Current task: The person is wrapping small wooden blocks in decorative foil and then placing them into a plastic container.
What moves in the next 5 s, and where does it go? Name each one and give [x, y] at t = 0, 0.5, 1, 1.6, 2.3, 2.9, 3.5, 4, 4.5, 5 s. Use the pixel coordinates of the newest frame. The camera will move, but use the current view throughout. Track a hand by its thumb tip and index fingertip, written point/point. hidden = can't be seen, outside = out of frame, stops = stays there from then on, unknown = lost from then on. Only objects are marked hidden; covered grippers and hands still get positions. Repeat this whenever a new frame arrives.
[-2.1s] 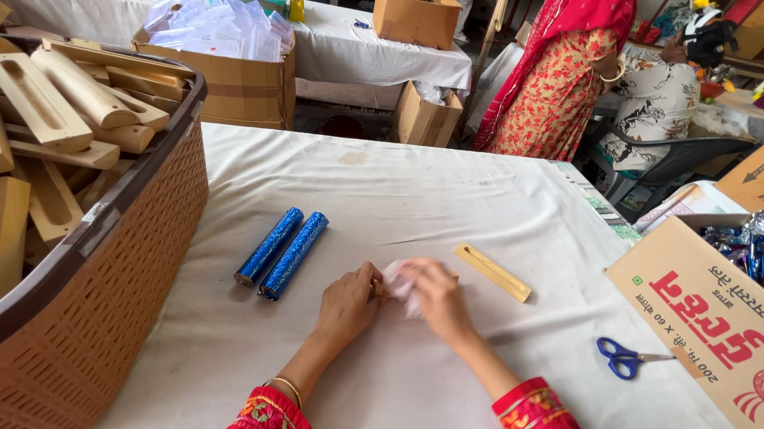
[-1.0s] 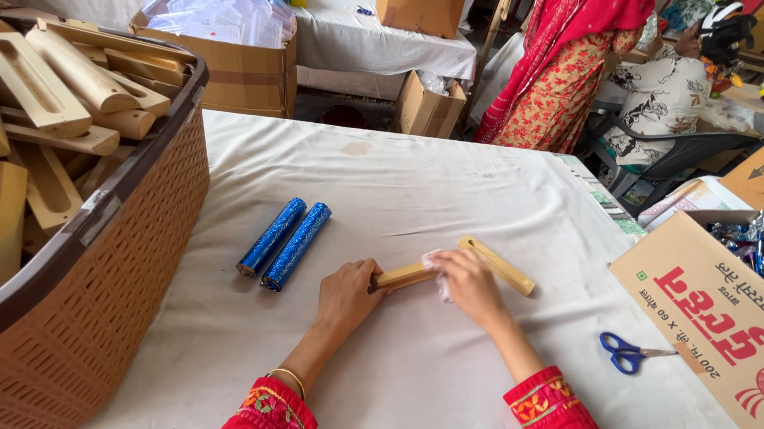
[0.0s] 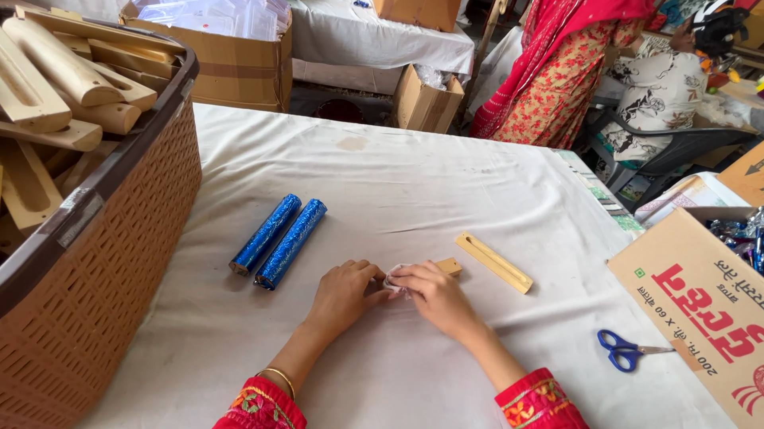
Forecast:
grooved wooden block: [432, 271] [431, 273] [425, 270] [422, 267] [409, 276] [408, 276] [417, 275] stops
pale pink cloth: [396, 282] [396, 287] [392, 276] [388, 279] [430, 267] [389, 287] [390, 290] [461, 283] [629, 313] [642, 311]
left hand: [393, 294]/[380, 283] [393, 299]/[377, 286] [374, 285]/[373, 265] [379, 288]/[378, 256] [394, 293]/[382, 281] [394, 294]/[387, 249] [393, 296]/[388, 251] [389, 295]/[386, 250] stops
right hand: [412, 289]/[394, 279] [405, 299]/[391, 285] [407, 285]/[390, 269] [403, 295]/[381, 280] [436, 266]/[424, 259] [412, 282]/[398, 278] [410, 287]/[398, 277] [458, 270]/[447, 266] [573, 273]/[584, 271] [589, 273]/[595, 271]

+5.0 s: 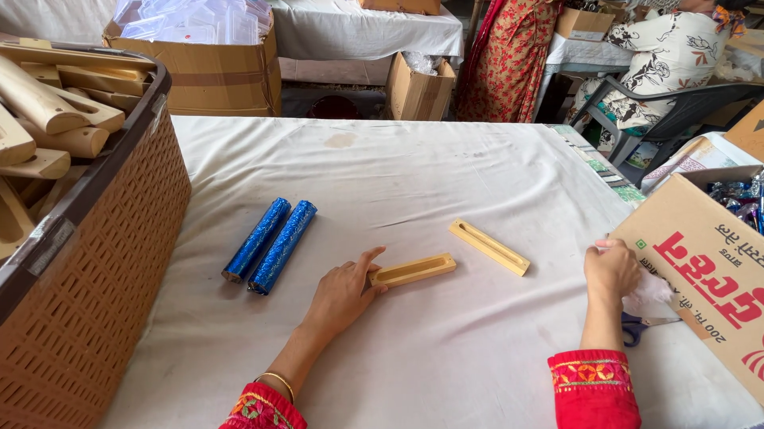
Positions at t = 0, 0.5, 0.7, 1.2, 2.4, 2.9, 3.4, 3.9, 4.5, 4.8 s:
grooved wooden block: [489, 247] [489, 247] [484, 241] [474, 228] [403, 264] stops
pale pink cloth: [648, 288] [648, 288] [648, 288] [648, 288] [613, 263] [598, 234] [617, 251] stops
left hand: [385, 288]/[380, 248] [382, 283]/[376, 240] [379, 283]/[373, 238] [385, 287]/[375, 242] [379, 283]/[376, 259] [380, 281]/[372, 256] [375, 286]/[365, 244] [369, 280]/[369, 257] [371, 284]/[367, 246] [368, 285]/[358, 248]
right hand: [593, 249]/[598, 247] [497, 238]/[509, 221] [479, 254]/[490, 235] [485, 223]/[476, 214] [620, 282]/[612, 272] [605, 249]/[610, 244] [421, 283]/[413, 254] [436, 278]/[429, 251] [444, 279]/[437, 248] [443, 280]/[434, 251]

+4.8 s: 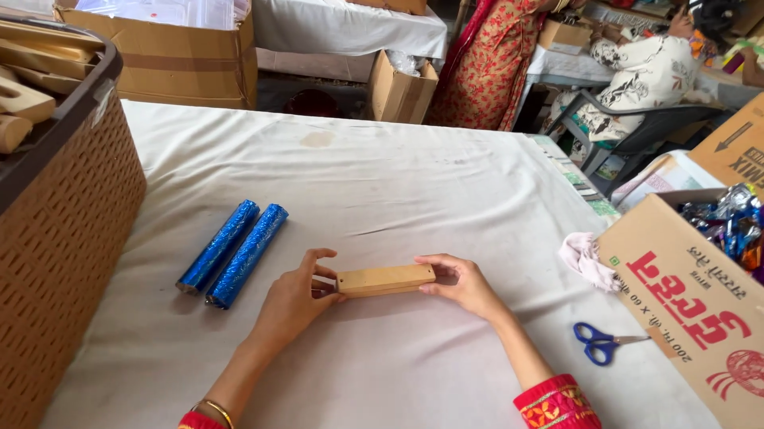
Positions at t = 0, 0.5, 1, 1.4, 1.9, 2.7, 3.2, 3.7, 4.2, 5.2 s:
grooved wooden block: [386, 288] [390, 285] [389, 288] [380, 285] [360, 288] [370, 290] [389, 285] [372, 292] [379, 290] [397, 287]
grooved wooden block: [386, 276] [389, 274] [392, 280] [386, 277] [363, 279] [376, 281] [388, 276] [368, 285] [366, 285] [361, 284]
magenta foil sheet: outside outside outside outside outside outside [508, 217] [434, 248] [385, 296] [367, 301]
left hand: [344, 297]/[334, 256] [346, 296]/[329, 260] [344, 297]/[326, 261] [334, 290]/[311, 247] [313, 283]/[292, 254] [326, 298]/[304, 261] [354, 291]/[352, 270] [361, 297]/[358, 269] [372, 299]/[352, 256] [356, 306]/[339, 265]
right hand: [422, 292]/[415, 260] [424, 286]/[420, 261] [420, 291]/[417, 262] [589, 200]/[619, 182] outside outside [518, 224]/[514, 203] [428, 251]/[421, 242] [437, 269]/[427, 243] outside

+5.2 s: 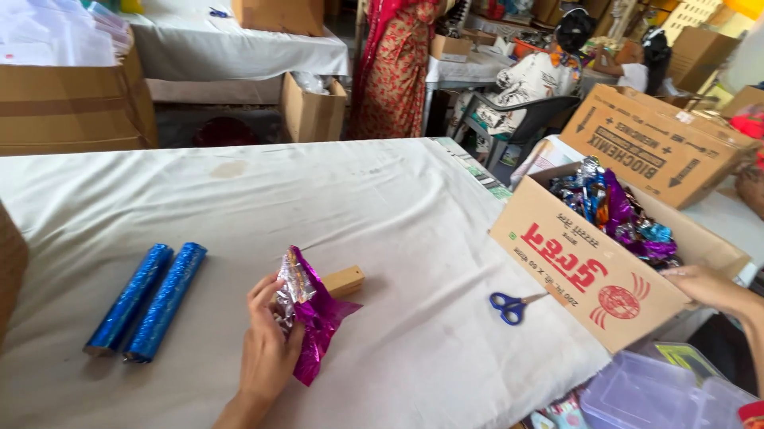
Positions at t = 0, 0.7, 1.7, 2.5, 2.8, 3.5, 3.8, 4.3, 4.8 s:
magenta foil sheet: [310, 312] [314, 305] [353, 308] [380, 269] [424, 276] [359, 308] [355, 305] [337, 321] [327, 318]
left hand: [299, 318]/[275, 283] [305, 306]/[280, 270] [290, 303]/[307, 272] [309, 310]/[310, 307] [329, 314]/[318, 298] [366, 352]/[344, 332] [390, 385]/[380, 362] [327, 314]/[326, 282] [292, 317]/[311, 295]
right hand: [664, 274]/[654, 276] [378, 258]/[380, 218] [332, 282]/[323, 276] [393, 228]/[386, 225] [425, 206]/[414, 190] [344, 256]/[349, 254] [344, 256]/[346, 254] [339, 253]/[337, 243] [339, 257]/[334, 235]

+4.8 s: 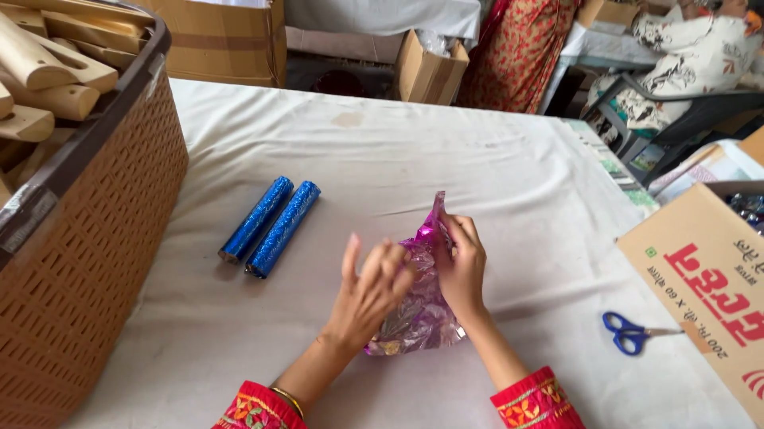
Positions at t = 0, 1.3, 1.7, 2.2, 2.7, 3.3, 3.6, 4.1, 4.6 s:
grooved wooden block: hidden [439, 255] [455, 200] [403, 289] [393, 314] [398, 322] [405, 317] [405, 313] [404, 300]
grooved wooden block: hidden [426, 240] [435, 205] [402, 274] [393, 298] [398, 307] [406, 304] [405, 296] [404, 288]
magenta foil sheet: [418, 292] [370, 287] [399, 288] [393, 282] [399, 274] [408, 278] [414, 282] [407, 281] [407, 270]
left hand: [381, 281]/[404, 264] [386, 268]/[371, 245] [399, 274]/[370, 242] [383, 259]/[370, 233] [375, 245]/[375, 229] [389, 257]/[379, 252] [404, 302]/[396, 285] [377, 308]/[384, 276] [384, 290]/[382, 276]
right hand: [440, 234]/[439, 209] [424, 269]/[425, 240] [431, 227]/[435, 204] [416, 296]/[408, 268] [412, 313]/[404, 284] [416, 325]/[407, 290] [416, 323]/[407, 280] [414, 314]/[413, 273] [417, 299]/[423, 284]

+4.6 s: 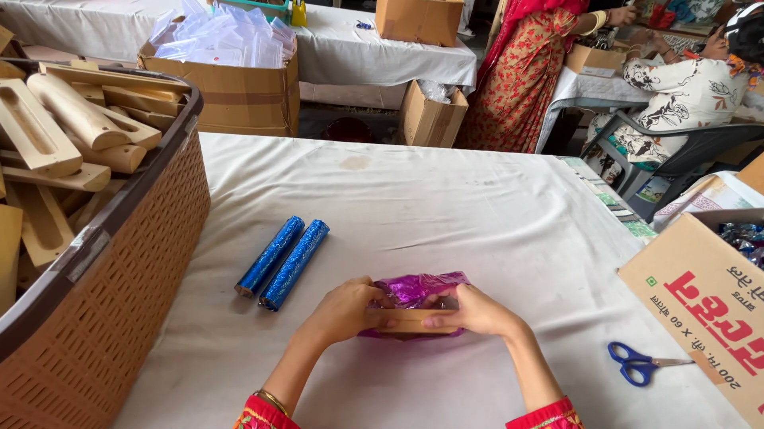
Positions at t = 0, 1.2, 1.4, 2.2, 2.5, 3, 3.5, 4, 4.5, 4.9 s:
grooved wooden block: [411, 317] [430, 328] [422, 324] hidden hidden hidden hidden hidden hidden hidden
left hand: [392, 321]/[389, 307] [405, 358]/[418, 312] [402, 349]/[403, 316] [398, 305]/[396, 306] [397, 305]/[391, 305] [406, 326]/[401, 306] [405, 324]/[398, 305] [409, 322]/[402, 298] [394, 330]/[393, 299] [398, 334]/[396, 295]
right hand: [424, 330]/[430, 315] [433, 340]/[423, 311] [436, 342]/[427, 319] [428, 316]/[425, 307] [426, 308]/[427, 314] [431, 304]/[425, 299] [432, 297]/[430, 286] [417, 315]/[413, 298] [422, 295]/[436, 274] [422, 290]/[420, 287]

